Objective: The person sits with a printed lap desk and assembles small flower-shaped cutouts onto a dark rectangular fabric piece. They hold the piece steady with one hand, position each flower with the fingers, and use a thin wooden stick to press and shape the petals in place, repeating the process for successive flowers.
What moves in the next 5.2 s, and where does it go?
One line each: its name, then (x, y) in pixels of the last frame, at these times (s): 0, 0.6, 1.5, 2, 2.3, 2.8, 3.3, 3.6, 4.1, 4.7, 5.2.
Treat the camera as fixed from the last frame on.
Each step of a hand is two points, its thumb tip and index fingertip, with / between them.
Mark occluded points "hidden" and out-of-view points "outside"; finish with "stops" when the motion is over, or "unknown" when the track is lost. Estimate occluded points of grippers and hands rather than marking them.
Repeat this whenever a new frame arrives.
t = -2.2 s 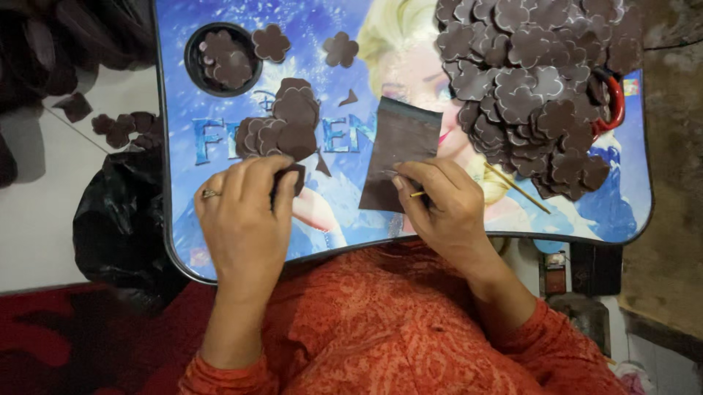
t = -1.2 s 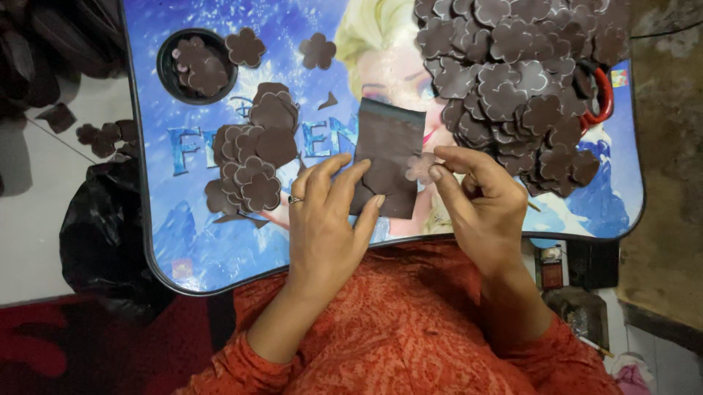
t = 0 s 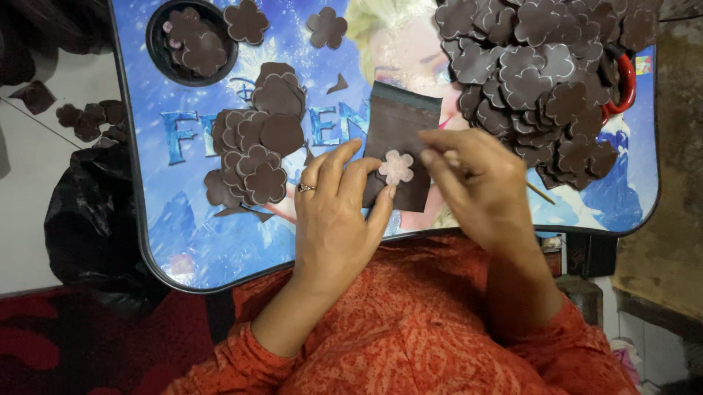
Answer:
pale pink flower template: (397, 167) (401, 179) (404, 188) (416, 193) (469, 175) (463, 168) (453, 167) (454, 170) (457, 181) (412, 198) (415, 190)
thin gold stick: (454, 161) (445, 187) (447, 195) (455, 195) hidden hidden hidden hidden (490, 180) (467, 182) (453, 183)
small brown leather cutout: (391, 171) (397, 183) (401, 192) (407, 197) (415, 198) (417, 191) (416, 197) (418, 200) (417, 207) (405, 204) (412, 196)
left hand: (391, 192)/(375, 165) (393, 203)/(378, 177) (393, 208)/(383, 185) (402, 213)/(388, 191) (420, 220)/(395, 191) (424, 214)/(402, 167) (435, 220)/(400, 177) (408, 225)/(418, 171) (436, 228)/(402, 194) (404, 222)/(393, 193) (410, 210)/(398, 188)
right hand: (412, 149)/(412, 132) (414, 197)/(418, 165) (418, 206)/(422, 172) (434, 204)/(445, 185) (478, 174)/(484, 167) (482, 170)/(488, 160) (472, 169)/(477, 157) (471, 174)/(477, 150) (468, 180)/(473, 163) (432, 196)/(432, 187) (431, 189)/(428, 180)

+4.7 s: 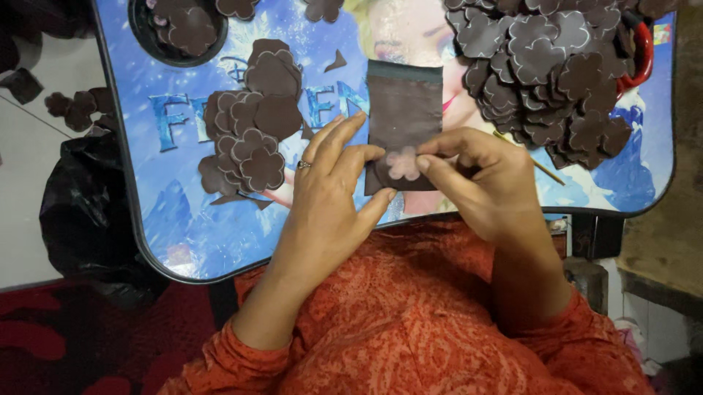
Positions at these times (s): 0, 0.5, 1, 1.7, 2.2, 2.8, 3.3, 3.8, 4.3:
pale pink flower template: (403, 163) (408, 158) (439, 135) (464, 119) (466, 117) (452, 133) (450, 139) (444, 145) (448, 137)
thin gold stick: (472, 145) (454, 149) (468, 129) (482, 122) (489, 118) (481, 137) (481, 141) (477, 148) (481, 141)
small brown leather cutout: (394, 171) (404, 164) (437, 138) (437, 138) (481, 107) (465, 127) (461, 136) (452, 143) (453, 137)
left hand: (393, 193)/(379, 156) (401, 180)/(387, 152) (417, 143)/(418, 127) (459, 127)/(455, 116) (463, 123)/(457, 112) (448, 147)/(443, 128) (441, 159)/(437, 139) (435, 162)/(432, 143) (445, 147)/(436, 135)
right hand: (428, 162)/(428, 151) (427, 156)/(424, 146) (447, 134)/(444, 125) (482, 112)/(483, 104) (472, 123)/(473, 110) (463, 142)/(464, 126) (454, 150)/(457, 130) (453, 155)/(456, 134) (458, 149)/(461, 129)

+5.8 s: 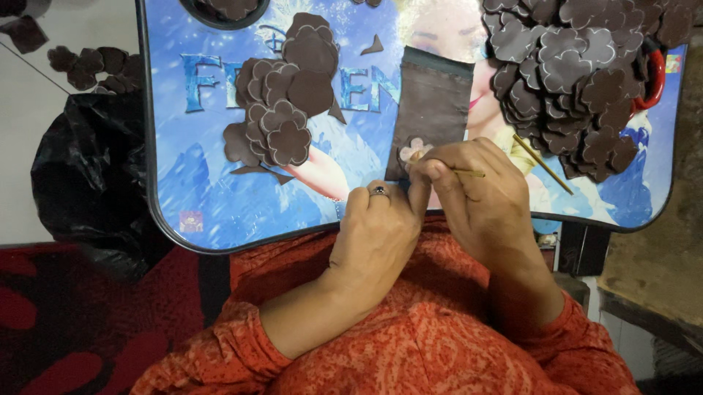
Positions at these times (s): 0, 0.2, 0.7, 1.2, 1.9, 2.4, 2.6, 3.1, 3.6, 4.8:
pale pink flower template: (415, 153) (418, 153) (421, 150) (427, 150) (463, 99) (477, 85) (473, 85) (471, 80) (471, 76) (477, 77)
thin gold stick: (457, 170) (463, 169) (465, 154) (486, 143) (535, 97) (527, 55) (532, 55) (520, 60) (523, 56) (539, 61)
left hand: (399, 203)/(409, 158) (402, 203)/(413, 160) (407, 197)/(417, 155) (408, 195)/(423, 151) (448, 125)/(464, 96) (463, 120)/(474, 92) (459, 124)/(467, 105) (459, 116)/(467, 99) (460, 112)/(470, 83) (460, 113)/(477, 77)
right hand: (432, 164)/(428, 166) (438, 160)/(433, 164) (436, 145)/(433, 151) (466, 135)/(456, 138) (544, 88)/(511, 100) (518, 58)/(495, 71) (524, 46)/(504, 60) (511, 50)/(498, 62) (512, 49)/(505, 54) (529, 51)/(525, 56)

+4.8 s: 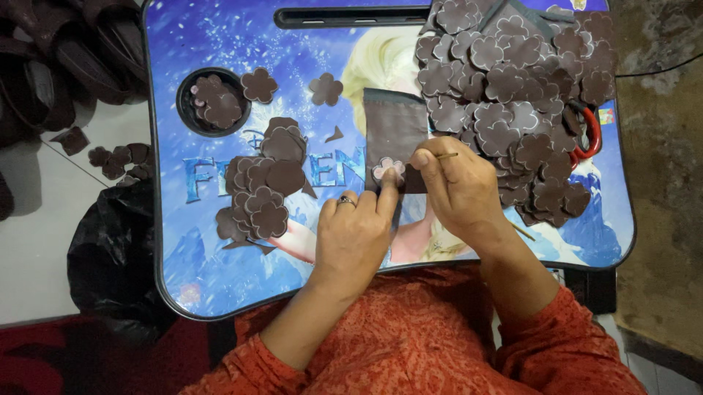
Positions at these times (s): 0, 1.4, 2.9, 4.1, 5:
thin gold stick: (433, 158) (427, 169) (403, 180) (407, 178) (445, 185)
left hand: (379, 204)/(388, 171) (374, 197)/(386, 170) (365, 174)/(370, 165) (363, 173)/(371, 163) (374, 177)/(368, 166)
right hand: (421, 151)/(420, 154) (412, 166)/(420, 175) (384, 177)/(384, 175) (390, 176)/(393, 177) (442, 172)/(424, 184)

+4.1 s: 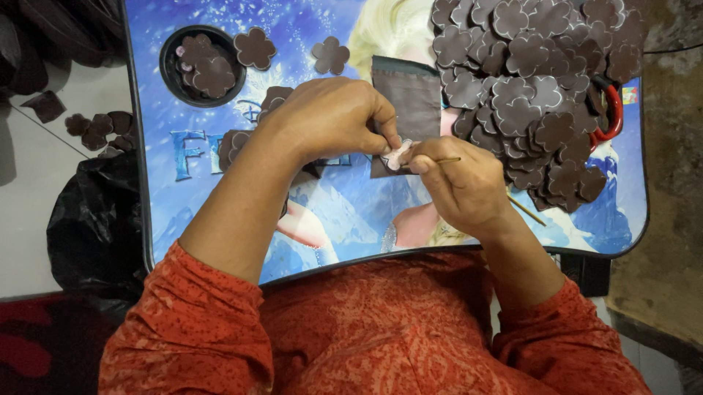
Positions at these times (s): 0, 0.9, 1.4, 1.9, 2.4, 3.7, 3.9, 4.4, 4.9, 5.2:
pale pink flower template: (398, 154) (402, 156) (402, 155) (400, 147) (400, 124) (304, 51) (306, 51) (421, 121) (454, 132) (440, 148)
thin gold stick: (433, 161) (475, 170) (453, 171) (494, 167) (414, 143) (285, 164) (324, 159) (420, 145) (514, 131) (500, 129)
small brown leather cutout: (397, 157) (397, 157) (397, 157) (397, 157) (391, 154) (257, 160) stops
small brown leather cutout: hidden hidden hidden hidden hidden hidden (336, 149) (405, 145) (415, 141) (405, 145)
left hand: (380, 154)/(388, 144) (393, 160)/(386, 146) (396, 158)/(387, 145) (404, 164)/(401, 124) (393, 139)/(398, 113) (314, 42)/(309, 19) (314, 41)/(311, 22) (407, 118)/(409, 105) (408, 152)/(416, 120) (394, 162)/(397, 124)
right hand: (414, 159)/(417, 160) (474, 156)/(449, 169) (451, 163)/(437, 169) (503, 158)/(480, 152) (409, 166)/(417, 128) (296, 177)/(295, 152) (345, 148)/(343, 129) (443, 125)/(446, 93) (472, 127)/(473, 120) (456, 141)/(461, 126)

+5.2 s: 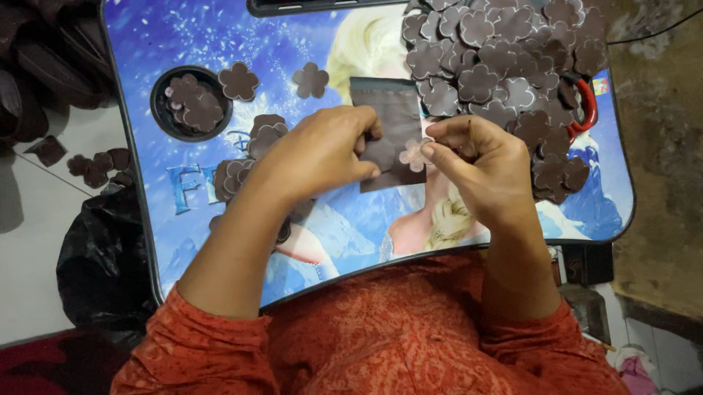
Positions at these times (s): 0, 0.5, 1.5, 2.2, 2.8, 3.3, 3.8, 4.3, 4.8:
pale pink flower template: (415, 155) (413, 151) (389, 161) stops
thin gold stick: (469, 132) (460, 129) (419, 136) (416, 138) (456, 138) (427, 171) stops
left hand: (374, 172)/(372, 136) (372, 175)/(394, 138) (366, 176)/(366, 142) (368, 160)/(365, 137) (375, 158)/(366, 139) (374, 163)/(376, 140) stops
right hand: (430, 147)/(433, 132) (426, 143)/(423, 129) (397, 146)/(394, 132) (396, 144)/(392, 133) (420, 145)/(420, 133) (403, 177)/(408, 151) stops

